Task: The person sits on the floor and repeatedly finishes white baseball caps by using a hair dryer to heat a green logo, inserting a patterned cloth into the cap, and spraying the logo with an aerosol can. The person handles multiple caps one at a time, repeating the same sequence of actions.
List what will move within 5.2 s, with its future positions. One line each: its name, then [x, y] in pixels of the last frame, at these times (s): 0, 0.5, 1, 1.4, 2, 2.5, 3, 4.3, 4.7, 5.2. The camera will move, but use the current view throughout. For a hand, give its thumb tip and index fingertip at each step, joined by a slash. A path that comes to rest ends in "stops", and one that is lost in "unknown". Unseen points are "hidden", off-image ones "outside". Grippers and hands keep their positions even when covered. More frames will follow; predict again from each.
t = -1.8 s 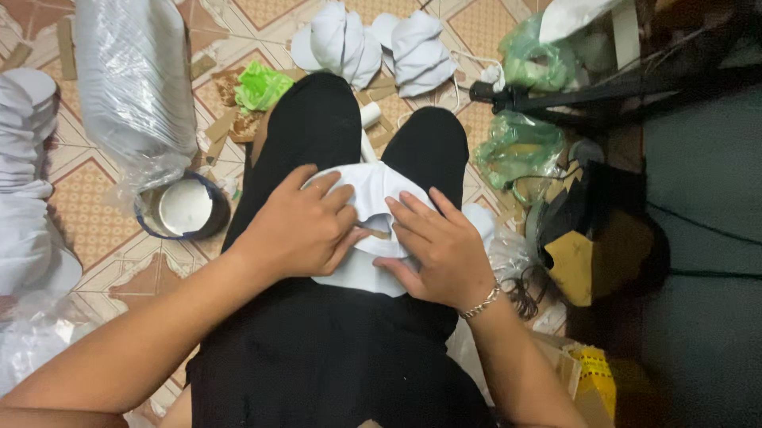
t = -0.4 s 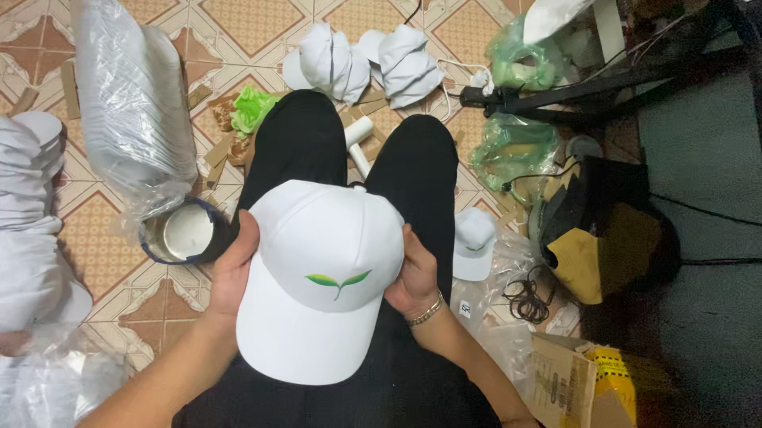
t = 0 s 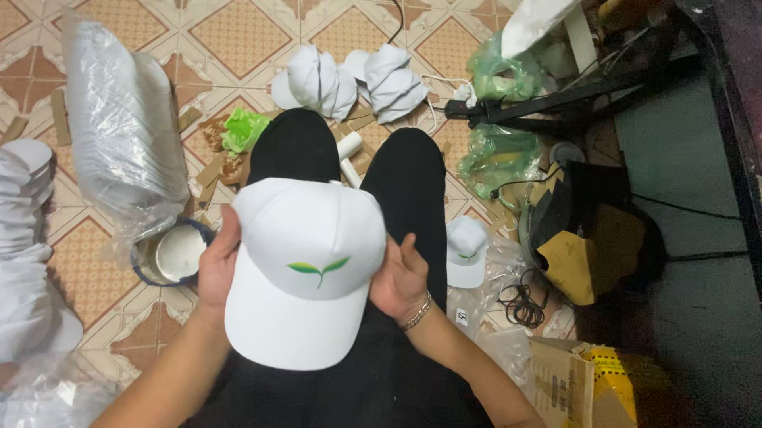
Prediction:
white cap with green sprout logo: [305, 269] [348, 147] [253, 65] [160, 42] [143, 83] [178, 52] [240, 85] [189, 169] [191, 177] [189, 175]
silver aerosol can: hidden hidden [365, 278] [365, 278] [365, 278] [319, 237] [348, 220] [361, 188] [319, 188] [328, 176]
left hand: [228, 208]/[281, 203] [235, 162]/[310, 136] [165, 49]/[199, 36] [99, 57]/[126, 37] [62, 99]/[93, 80] [121, 65]/[144, 41] [207, 111]/[209, 70] [202, 232]/[181, 160] [201, 245]/[180, 166] [178, 245]/[164, 165]
right hand: [407, 240]/[360, 227] [417, 143]/[401, 119] [357, 233]/[348, 228] [349, 219]/[352, 215] [346, 241]/[337, 223] [319, 246]/[314, 213] [364, 189]/[350, 132] [327, 210]/[361, 148] [287, 193]/[313, 141] [299, 197]/[313, 153]

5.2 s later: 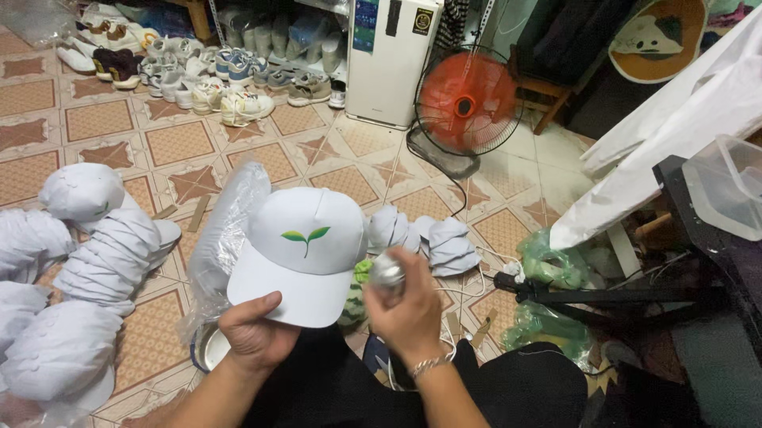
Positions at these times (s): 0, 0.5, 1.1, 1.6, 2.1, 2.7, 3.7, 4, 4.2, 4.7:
white cap with green sprout logo: [299, 253] [306, 259] [312, 251] [303, 251] [317, 245] [315, 261] [302, 223] [333, 227] [338, 238] [362, 267]
silver aerosol can: [387, 279] [396, 270] [363, 284] [390, 276] [356, 285] [402, 277] [450, 266] [384, 326] [375, 347] [382, 299]
left hand: [276, 296]/[284, 245] [283, 318]/[299, 261] [316, 335]/[322, 306] [315, 329]/[321, 299] [327, 328]/[333, 296] [319, 328]/[330, 290] [293, 265]/[307, 223] [327, 212]/[334, 208] [335, 229]/[343, 220] [348, 265]/[354, 259]
right hand: [362, 288]/[383, 257] [375, 277]/[396, 243] [350, 283]/[362, 244] [365, 287]/[381, 254] [342, 300]/[354, 262] [379, 285]/[397, 254] [433, 263]/[465, 238] [369, 366]/[383, 338] [359, 397]/[368, 366] [388, 317]/[370, 315]

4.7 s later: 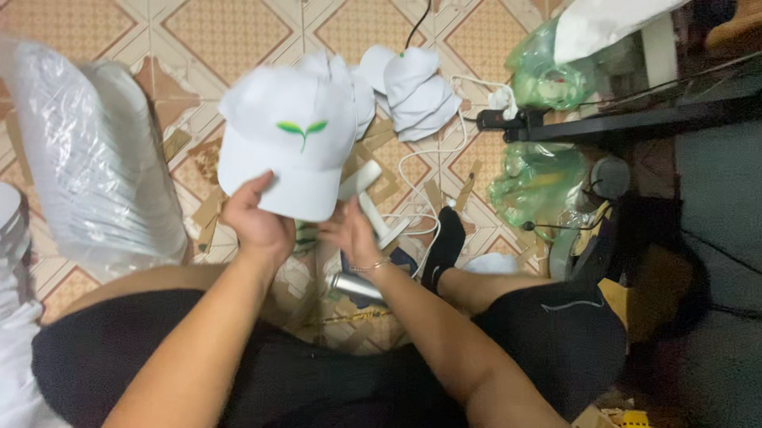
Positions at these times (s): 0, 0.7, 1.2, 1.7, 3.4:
white cap with green sprout logo: [288, 138] [389, 147] [398, 171] [405, 184] [269, 97]
white hair dryer: [361, 184] [334, 178] hidden hidden [344, 193]
left hand: [262, 174]/[269, 152] [384, 226]/[372, 170] [404, 230]/[393, 189] [391, 224]/[388, 213] [341, 270]/[346, 249]
right hand: [350, 203]/[324, 201] [364, 207]/[356, 189] [359, 204]/[349, 186] [362, 204]/[357, 186] [409, 106]/[413, 90]

